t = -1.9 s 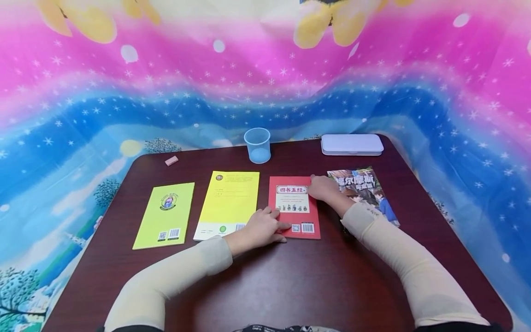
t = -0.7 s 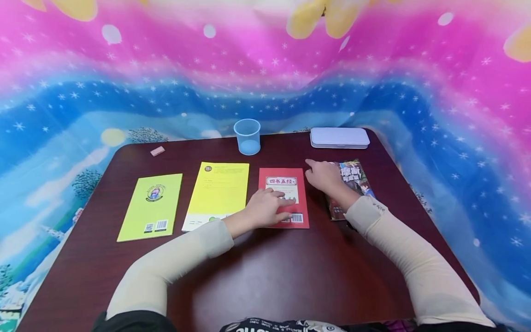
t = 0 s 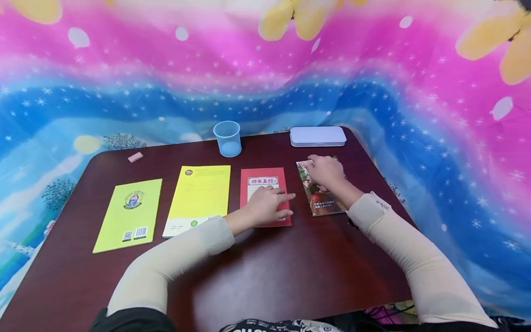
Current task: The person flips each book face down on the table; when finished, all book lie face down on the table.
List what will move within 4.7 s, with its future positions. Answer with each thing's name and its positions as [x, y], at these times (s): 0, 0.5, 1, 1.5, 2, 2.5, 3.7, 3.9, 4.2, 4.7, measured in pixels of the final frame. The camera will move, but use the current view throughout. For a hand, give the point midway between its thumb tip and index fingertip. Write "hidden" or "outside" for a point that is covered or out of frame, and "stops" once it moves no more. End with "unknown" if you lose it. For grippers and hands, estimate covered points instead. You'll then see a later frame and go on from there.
left hand: [296, 205] [305, 202] [310, 208] [320, 216] [322, 217] [317, 213] [312, 202] [311, 203] [312, 201] [309, 199]
right hand: [311, 160] [319, 156] [327, 157] [331, 161] [330, 166] [329, 169] [325, 169] unknown

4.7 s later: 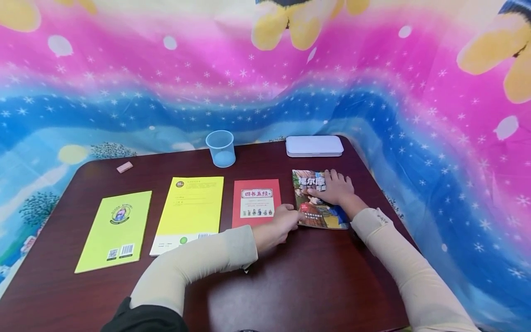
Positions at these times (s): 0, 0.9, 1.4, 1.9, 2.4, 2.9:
illustrated book with black back cover: [320, 198] [317, 195] [314, 192] [310, 189] stops
left hand: [304, 213] [305, 207] [305, 202] [305, 199] [312, 196] [315, 195]
right hand: [322, 180] [323, 173] [325, 167] [323, 168] [321, 174] [320, 177]

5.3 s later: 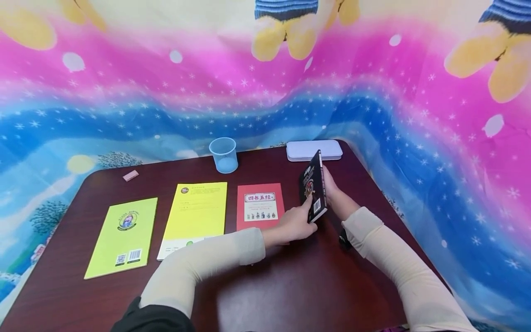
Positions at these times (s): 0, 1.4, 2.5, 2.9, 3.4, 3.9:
illustrated book with black back cover: [313, 186] [322, 195] [324, 202] stops
left hand: [317, 208] [320, 226] [317, 236] [316, 236] unknown

